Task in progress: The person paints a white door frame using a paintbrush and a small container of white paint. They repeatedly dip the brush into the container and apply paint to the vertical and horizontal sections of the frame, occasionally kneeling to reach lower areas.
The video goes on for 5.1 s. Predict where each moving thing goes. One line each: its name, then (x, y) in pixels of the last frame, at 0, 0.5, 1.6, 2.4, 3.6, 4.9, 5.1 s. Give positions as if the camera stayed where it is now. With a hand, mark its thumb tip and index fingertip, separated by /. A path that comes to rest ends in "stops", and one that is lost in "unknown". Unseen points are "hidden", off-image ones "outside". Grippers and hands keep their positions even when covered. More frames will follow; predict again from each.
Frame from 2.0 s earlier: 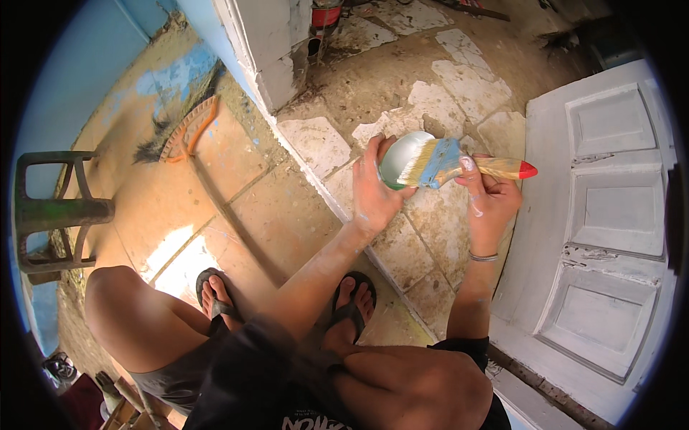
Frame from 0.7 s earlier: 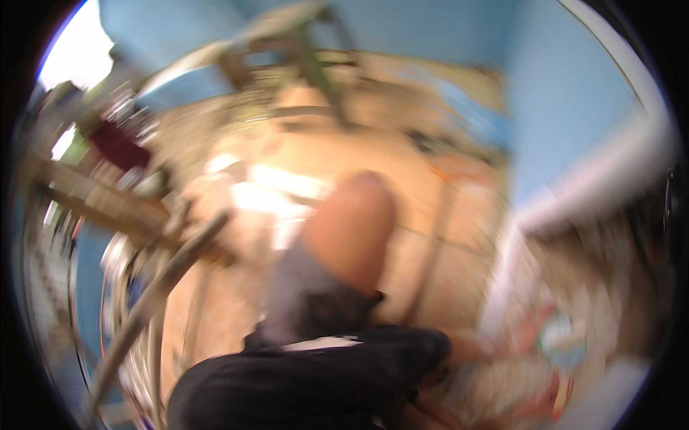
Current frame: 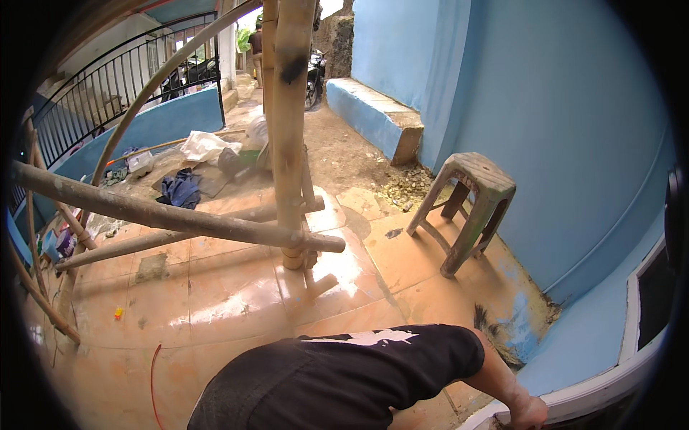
left hand: (525, 427)/(531, 427) (550, 375)/(556, 371) (554, 320)/(563, 319) (559, 345)/(562, 347) (551, 349)/(553, 347) (483, 303)/(488, 295) (420, 231)/(427, 210)
right hand: (504, 388)/(509, 389) (506, 387)/(511, 387) outside outside unknown

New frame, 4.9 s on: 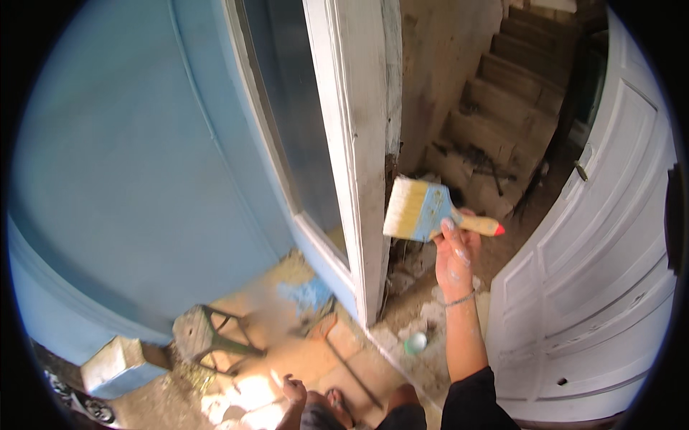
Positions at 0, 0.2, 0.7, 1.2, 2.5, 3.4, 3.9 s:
wide paintbrush with blue ferrule and red-tipped wooden handle: (437, 214) (435, 139) (441, 110) (428, 109) (438, 144) (455, 142) (462, 78)
left hand: (296, 382)/(290, 376) (268, 429)/(253, 423) outside (259, 429)/(243, 418) outside/(252, 427) (266, 429)/(255, 422) (272, 426)/(261, 417)
right hand: (446, 223)/(456, 208) (450, 151)/(458, 138) (452, 133)/(461, 124) (441, 138)/(454, 129) (437, 171)/(463, 164) (462, 142)/(470, 137) (466, 96)/(476, 91)

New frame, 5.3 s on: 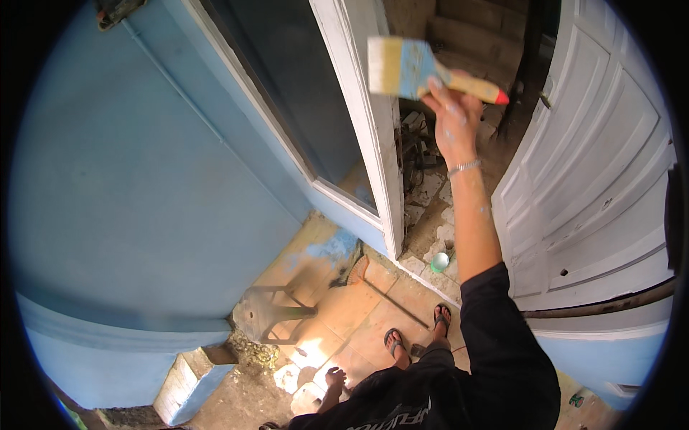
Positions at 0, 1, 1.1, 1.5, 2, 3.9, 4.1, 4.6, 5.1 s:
wide paintbrush with blue ferrule and red-tipped wooden handle: (425, 73) (425, 140) (417, 138) (423, 129) (420, 131) (425, 179) (417, 143) (410, 156) (408, 172)
left hand: (341, 368)/(338, 365) (342, 375)/(340, 372) (342, 375)/(340, 372) (342, 377)/(339, 374) (342, 374)/(338, 370) (295, 335)/(294, 331) (290, 317)/(288, 311) (294, 324)/(293, 319) (291, 324)/(289, 318)
right hand: (433, 90)/(443, 78) (429, 159)/(439, 150) (422, 157)/(432, 148) (427, 150)/(436, 142) (425, 148)/(433, 141) (429, 174)/(431, 173) (424, 157)/(424, 150) (415, 169)/(418, 165) (412, 184)/(419, 181)

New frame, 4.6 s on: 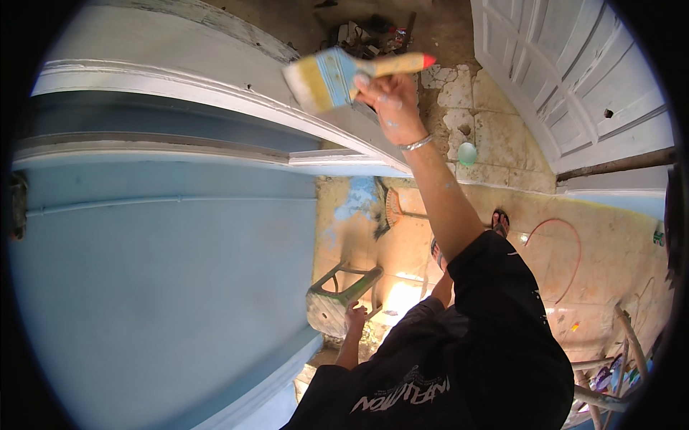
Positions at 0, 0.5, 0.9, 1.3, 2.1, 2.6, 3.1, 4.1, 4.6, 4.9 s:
wide paintbrush with blue ferrule and red-tipped wooden handle: (348, 75) (361, 94) (368, 94) (398, 114) (389, 114) (342, 44) (315, 61) (394, 141) (400, 153) (319, 57)
left hand: (363, 306)/(360, 301) (360, 308)/(356, 302) (362, 307)/(358, 302) (364, 305)/(361, 300) (371, 302)/(368, 296) (372, 301)/(371, 295) (377, 299)/(374, 295) (376, 313)/(373, 309) (388, 306)/(384, 301) (386, 306)/(382, 301)
right hand: (365, 86)/(366, 77) (376, 105)/(383, 94) (380, 114)/(395, 105) (399, 130)/(409, 116) (387, 129)/(395, 113) (360, 71)/(368, 43) (328, 102)/(340, 64) (403, 163)/(413, 143) (406, 163)/(411, 145) (348, 69)/(345, 48)

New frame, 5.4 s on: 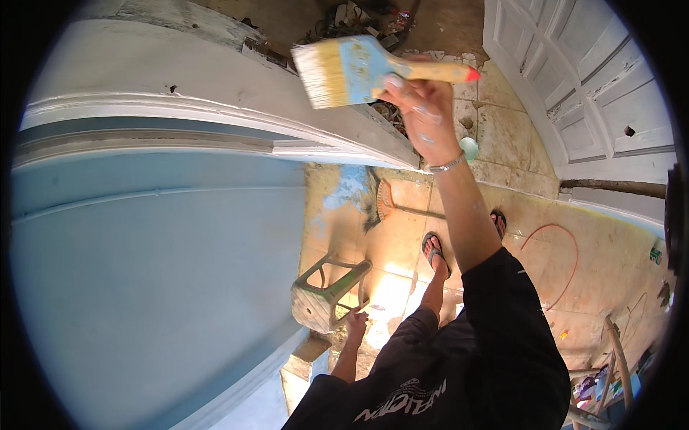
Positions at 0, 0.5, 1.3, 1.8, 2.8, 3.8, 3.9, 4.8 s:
wide paintbrush with blue ferrule and red-tipped wooden handle: (372, 72) (386, 80) (479, 139) (480, 141) (471, 146) (484, 139) (484, 138) (407, 109)
left hand: (364, 313)/(362, 306) (373, 308)/(371, 301) (418, 213)/(414, 205) (477, 158)/(457, 146) (478, 156)/(460, 147) (473, 163)/(454, 149) (467, 164)/(453, 153) (408, 222)/(405, 218)
right hand: (396, 89)/(400, 77) (401, 104)/(411, 88) (480, 138)/(482, 132) (482, 141)/(484, 136) (474, 145)/(476, 141) (494, 138)/(491, 139) (496, 136)/(492, 137) (419, 111)/(409, 98)

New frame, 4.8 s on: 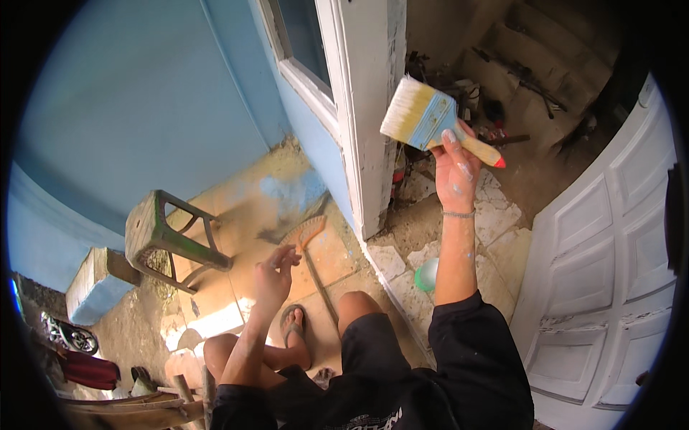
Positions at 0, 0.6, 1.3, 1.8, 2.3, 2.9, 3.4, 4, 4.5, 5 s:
wide paintbrush with blue ferrule and red-tipped wooden handle: (437, 123) (401, 215) (415, 179) (419, 181) (376, 231) (377, 228) (384, 240) (405, 223) (399, 234) (397, 234)
left hand: (289, 255)/(293, 248) (291, 263)/(295, 252) (306, 269)/(311, 256) (334, 289)/(335, 282) (331, 277)/(331, 276) (325, 281)/(324, 279) (324, 280)/(324, 274) (330, 278)/(325, 271) (331, 246)/(329, 244) (331, 243)/(329, 242)
right hand: (448, 137)/(451, 118) (400, 216)/(408, 207) (418, 194)/(424, 183) (414, 199)/(430, 186) (375, 235)/(387, 227) (374, 231)/(391, 225) (379, 242)/(394, 239) (406, 226)/(413, 223) (396, 234)/(403, 232) (396, 233)/(403, 233)

